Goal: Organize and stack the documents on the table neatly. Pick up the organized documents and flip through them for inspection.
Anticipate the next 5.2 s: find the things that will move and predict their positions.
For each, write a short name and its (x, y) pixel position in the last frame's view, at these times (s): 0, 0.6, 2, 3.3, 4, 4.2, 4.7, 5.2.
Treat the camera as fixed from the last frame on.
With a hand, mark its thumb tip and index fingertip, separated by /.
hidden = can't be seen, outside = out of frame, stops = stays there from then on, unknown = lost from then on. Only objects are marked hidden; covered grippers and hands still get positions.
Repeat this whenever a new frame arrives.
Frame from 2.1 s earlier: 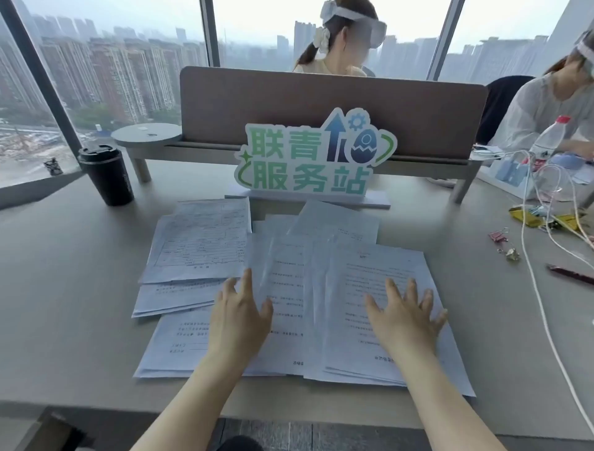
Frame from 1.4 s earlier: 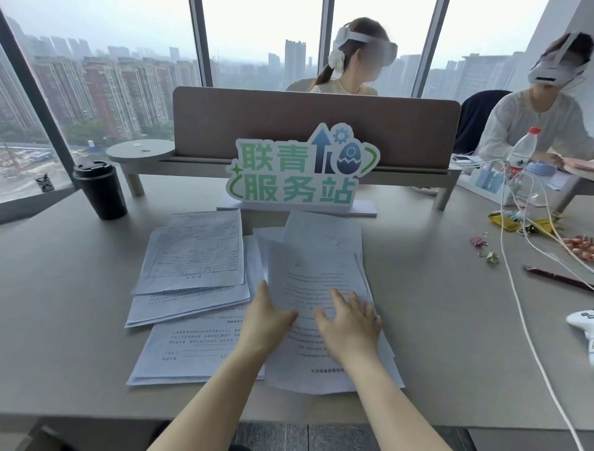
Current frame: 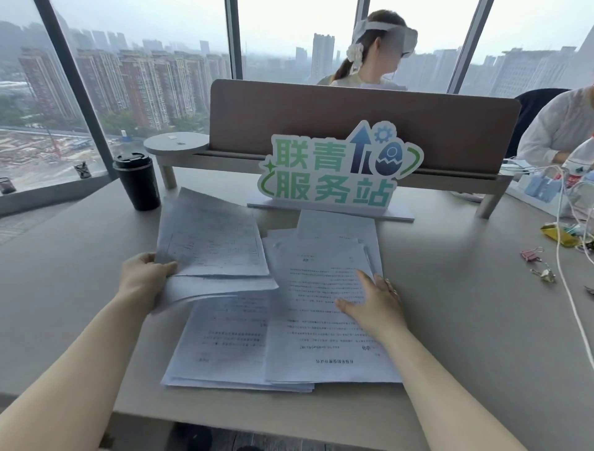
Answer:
stack of white printed documents: (278, 293) (277, 308) (275, 225) (289, 239) (309, 202) (304, 231) (291, 269) (267, 268)
left hand: (178, 269)/(172, 260) (234, 306)/(229, 299) (229, 259)/(225, 243) (262, 228)/(245, 203) (215, 233)/(184, 211) (209, 242)/(200, 223) (232, 283)/(227, 270) (210, 297)/(210, 291)
right hand: (335, 297)/(358, 267) (332, 284)/(340, 269) (324, 238)/(324, 235) (341, 142)/(340, 151) (372, 179)/(363, 184) (376, 224)/(372, 211) (339, 286)/(337, 272) (323, 295)/(319, 282)

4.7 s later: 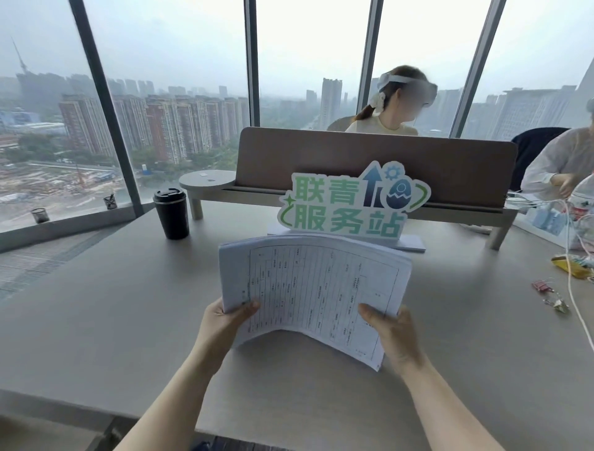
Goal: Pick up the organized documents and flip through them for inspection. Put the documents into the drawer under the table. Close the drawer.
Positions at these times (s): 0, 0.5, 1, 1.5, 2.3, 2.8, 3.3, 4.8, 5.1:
stack of white printed documents: (314, 293) (295, 288) (140, 290) outside outside outside outside (68, 433) (68, 433)
beige desk drawer: (46, 434) (46, 434) (46, 434) (46, 434) (46, 434) (46, 434) (46, 434) outside outside
left hand: (261, 304)/(257, 293) (240, 317)/(240, 312) (30, 365)/(28, 363) outside outside outside outside outside outside
right hand: (358, 309)/(356, 296) (343, 318)/(339, 306) (190, 314)/(179, 319) outside outside outside outside/(41, 450) outside outside

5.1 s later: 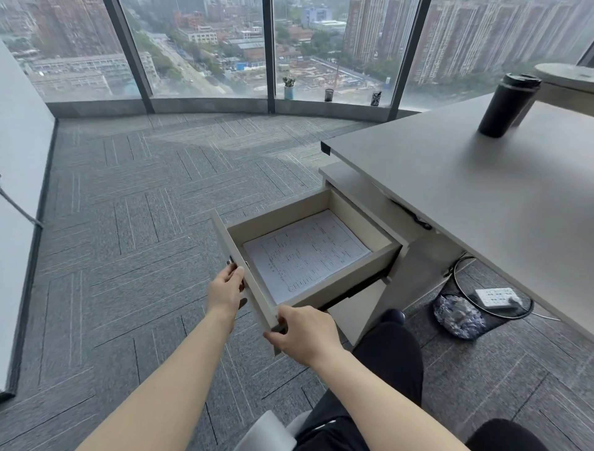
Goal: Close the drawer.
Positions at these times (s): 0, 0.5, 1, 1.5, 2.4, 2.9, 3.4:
beige desk drawer: (302, 259) (311, 253) (317, 250) (326, 244) (342, 233) (346, 229) (346, 226)
left hand: (241, 269)/(239, 264) (265, 259)/(264, 256) (287, 249)/(283, 246) (310, 239)/(306, 234) (343, 226)/(329, 222) (353, 221)/(338, 219) (352, 224)/(356, 215)
right hand: (263, 328)/(279, 320) (291, 310)/(304, 317) (317, 295)/(331, 307) (341, 280)/(348, 291) (376, 261)/(395, 272) (386, 257)/(415, 253) (395, 252)/(408, 255)

